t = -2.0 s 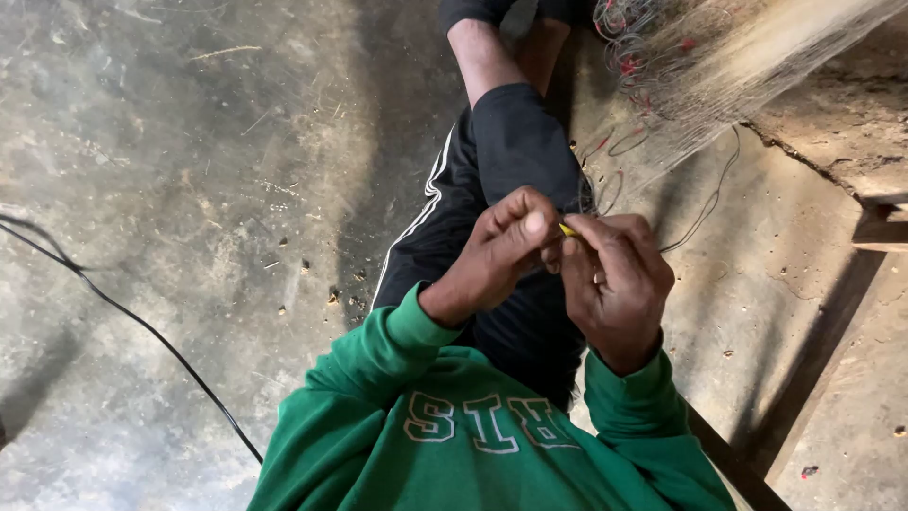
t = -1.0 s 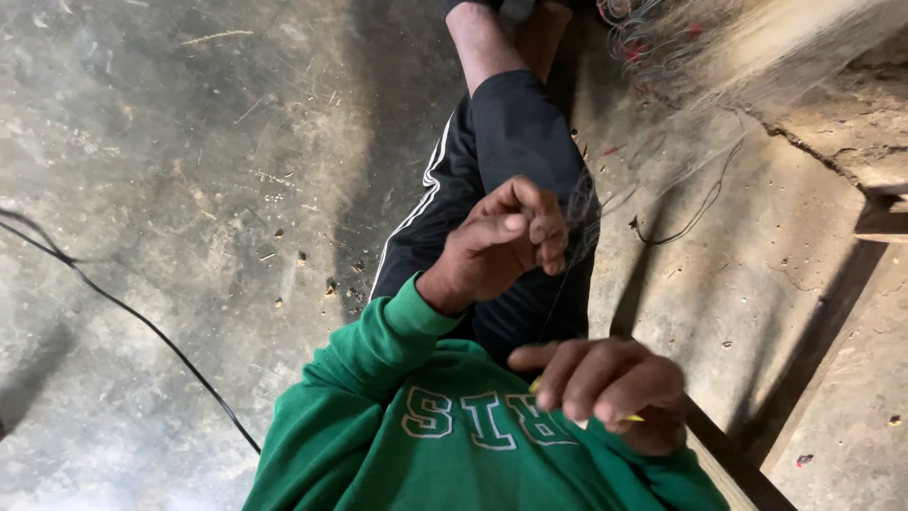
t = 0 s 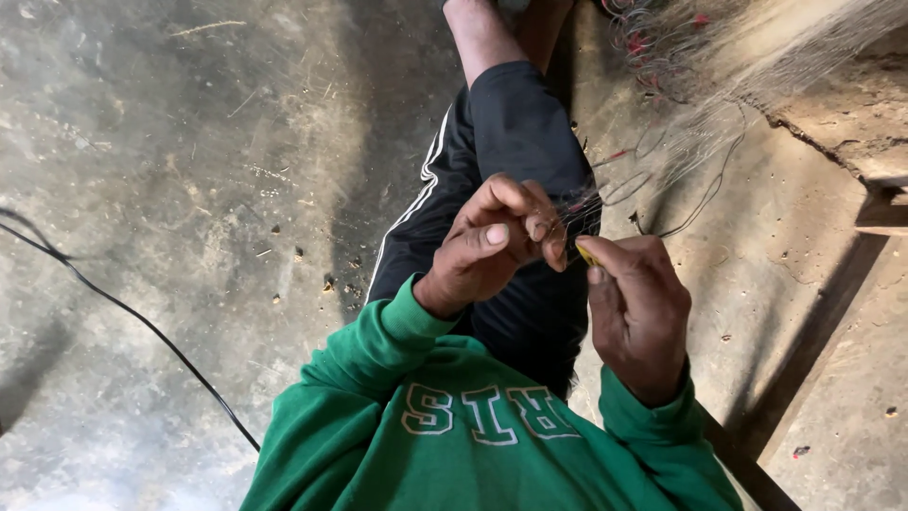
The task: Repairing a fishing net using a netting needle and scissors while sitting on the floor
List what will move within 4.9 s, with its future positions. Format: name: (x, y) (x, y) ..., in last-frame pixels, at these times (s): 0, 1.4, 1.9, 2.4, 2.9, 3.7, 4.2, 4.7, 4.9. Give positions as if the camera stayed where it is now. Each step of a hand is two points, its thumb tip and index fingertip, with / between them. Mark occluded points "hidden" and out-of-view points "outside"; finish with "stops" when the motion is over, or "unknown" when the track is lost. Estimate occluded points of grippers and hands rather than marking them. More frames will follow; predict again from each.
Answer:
yellow netting needle: (587, 255) (611, 313) (690, 331) hidden hidden hidden hidden (570, 259) (608, 293)
translucent fishing net: (709, 71) (713, 69) (726, 78) (733, 83) (722, 84) stops
left hand: (503, 232)/(526, 207) (525, 260)/(536, 217) (575, 241)/(567, 207) (549, 235)/(553, 195) (541, 288)/(548, 190) (568, 301)/(559, 198) (571, 288)/(560, 195) (554, 236)/(568, 198) (564, 209)/(575, 197)
right hand: (603, 262)/(580, 235) (630, 342)/(630, 320) (717, 350)/(726, 340) (647, 410)/(642, 430) (519, 339)/(512, 323) (605, 252)/(572, 229) (613, 253)/(579, 230) (573, 260)/(566, 237) (599, 298)/(597, 287)

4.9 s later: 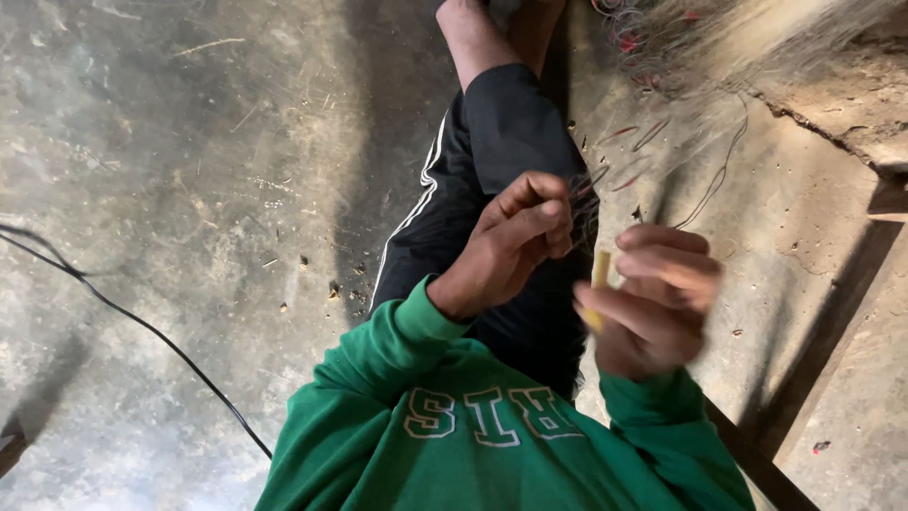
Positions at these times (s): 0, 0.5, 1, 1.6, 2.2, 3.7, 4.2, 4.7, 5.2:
yellow netting needle: (597, 288) (716, 138) (408, 341) (553, 340) (573, 248) (497, 331) (719, 356) (754, 339) (603, 254)
translucent fishing net: (702, 68) (696, 61) (705, 71) (700, 66) (690, 72) (697, 85) (704, 80) (711, 82) (707, 92)
left hand: (554, 207)/(564, 194) (534, 241)/(534, 189) (548, 253)/(548, 199) (522, 257)/(528, 175) (542, 290)/(533, 191) (535, 229)/(541, 217) (540, 233)/(547, 219) (536, 243)/(534, 212) (549, 233)/(538, 196)
right hand: (588, 294)/(586, 283) (723, 143)/(678, 141) (432, 335)/(422, 323) (556, 345)/(551, 321) (574, 247)/(582, 252) (471, 386)/(463, 387) (763, 430)/(764, 440) (781, 389)/(786, 327) (638, 235)/(619, 235)

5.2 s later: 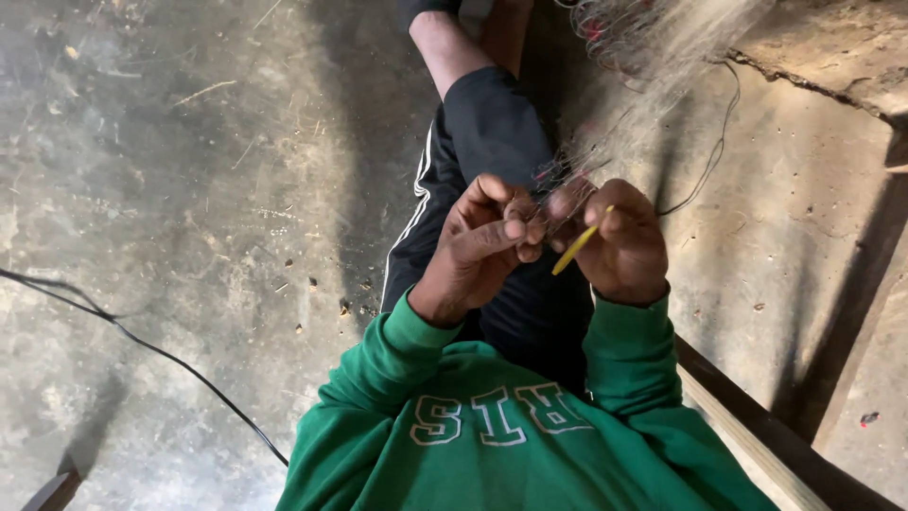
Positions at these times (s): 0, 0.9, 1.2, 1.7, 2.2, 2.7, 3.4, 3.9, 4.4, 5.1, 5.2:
yellow netting needle: (579, 243) (593, 235) (603, 260) (589, 257) (580, 254) (655, 292) (575, 219) (563, 247) (636, 406) (566, 251) (563, 242)
translucent fishing net: (655, 71) (664, 78) (663, 80) (663, 79) (653, 78) (646, 72) (662, 63) (684, 53) (673, 51) (666, 64) (659, 65)
left hand: (521, 227)/(507, 193) (524, 239)/(507, 202) (535, 232)/(521, 198) (511, 211)/(498, 196) (488, 218)/(491, 197) (492, 226)/(487, 192) (508, 247)/(498, 220) (526, 249)/(515, 203) (550, 242)/(514, 221) (556, 307)/(517, 238) (560, 303)/(519, 248)
right hand: (610, 220)/(593, 222) (566, 236)/(558, 236) (577, 252)/(579, 254) (562, 248)/(566, 251) (549, 248)/(556, 247) (687, 305)/(640, 282) (576, 219)/(586, 229) (565, 248)/(560, 236) (634, 375)/(634, 392) (570, 242)/(576, 254) (571, 237)/(574, 242)

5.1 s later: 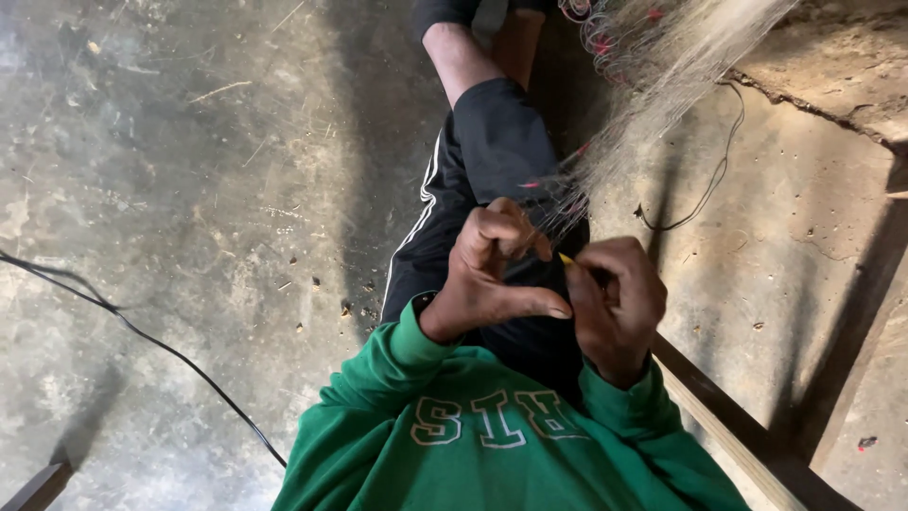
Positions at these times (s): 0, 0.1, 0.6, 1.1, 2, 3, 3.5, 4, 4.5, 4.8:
yellow netting needle: (567, 260) (565, 250) (562, 269) (638, 476) (636, 318) (532, 393) (560, 331) (571, 242) (563, 237) (571, 248)
translucent fishing net: (670, 82) (663, 83) (686, 69) (668, 73) (654, 75) (668, 71) (670, 62) (670, 65) (680, 62) (684, 59)
left hand: (556, 314)/(521, 244) (560, 310)/(522, 254) (541, 266)/(534, 236) (520, 227)/(522, 223) (495, 217)/(511, 219) (548, 273)/(524, 265) (529, 247)/(543, 251) (536, 242)/(544, 265) (552, 237)/(539, 272) (562, 219)/(534, 262)
right hand: (572, 251)/(578, 262) (573, 246)/(576, 251) (555, 278)/(575, 265) (620, 448)/(623, 445) (607, 308)/(627, 273) (501, 392)/(489, 348) (572, 328)/(562, 315) (585, 240)/(582, 242) (568, 240)/(569, 226) (574, 239)/(569, 232)

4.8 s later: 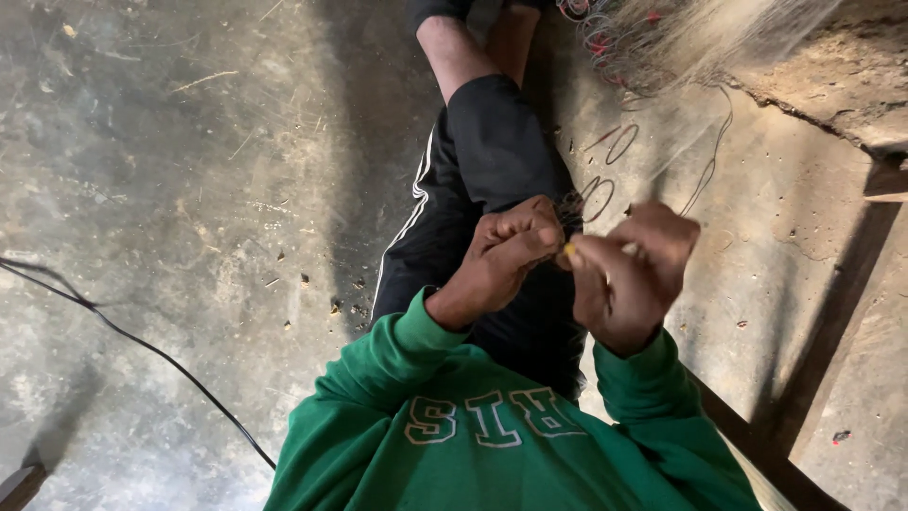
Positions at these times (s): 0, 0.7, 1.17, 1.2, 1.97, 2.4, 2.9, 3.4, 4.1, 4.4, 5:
yellow netting needle: (572, 251) (582, 251) (787, 204) (773, 194) (648, 408) (648, 270) (578, 271) (575, 270) (582, 266) (602, 274) (717, 388)
left hand: (563, 222)/(534, 265) (540, 212)/(543, 251) (530, 224)/(533, 248) (530, 224)/(533, 248) (521, 239)/(525, 251) (500, 248)/(514, 236) (514, 276)/(512, 233) (513, 268)/(517, 230) (528, 276)/(534, 243) (543, 253)/(553, 235) (539, 250)/(526, 224)
right hand: (575, 242)/(569, 235) (590, 247)/(587, 238) (811, 193)/(782, 190) (775, 198)/(765, 179) (636, 376)/(595, 362) (625, 278)/(641, 222) (593, 276)/(591, 272) (591, 271)/(588, 272) (562, 267)/(547, 264) (556, 250)/(546, 255) (785, 426)/(782, 414)

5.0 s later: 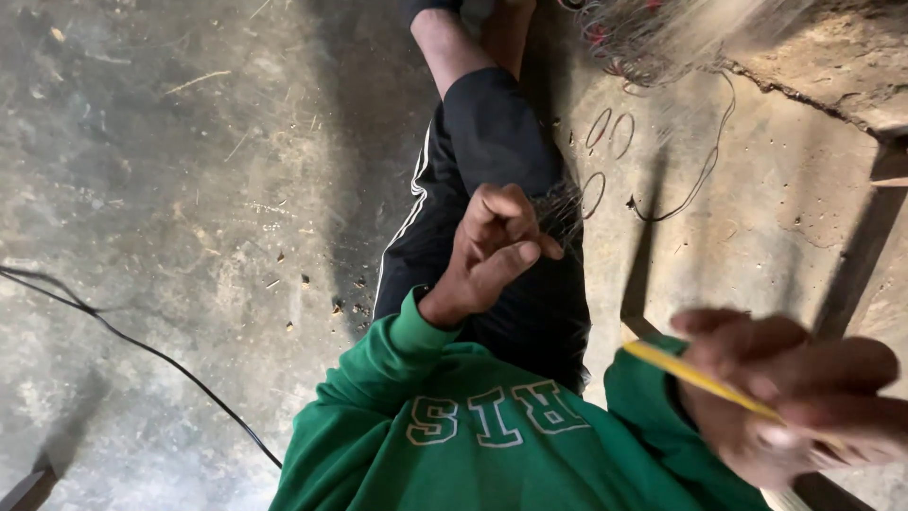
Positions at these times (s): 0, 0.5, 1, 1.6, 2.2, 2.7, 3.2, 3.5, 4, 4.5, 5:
yellow netting needle: (717, 387) (681, 446) hidden hidden (573, 234) (562, 254) (829, 347) (701, 262) (723, 341) (595, 315) (567, 236)
left hand: (534, 248)/(521, 222) (539, 236)/(508, 219) (527, 225)/(500, 199) (555, 225)/(557, 230) (532, 209)/(545, 229) (537, 214)/(545, 225) (507, 207)/(521, 212) (502, 211)/(516, 211) (533, 255)/(514, 236) (541, 222)/(557, 222) (539, 201)/(553, 206)
right hand: (788, 427)/(784, 415) (671, 473)/(674, 459) outside outside (597, 231)/(589, 235) (566, 255)/(557, 240) (800, 341)/(786, 319) (674, 272)/(677, 244) (705, 382)/(649, 335) (585, 328)/(562, 269) (574, 234)/(579, 235)

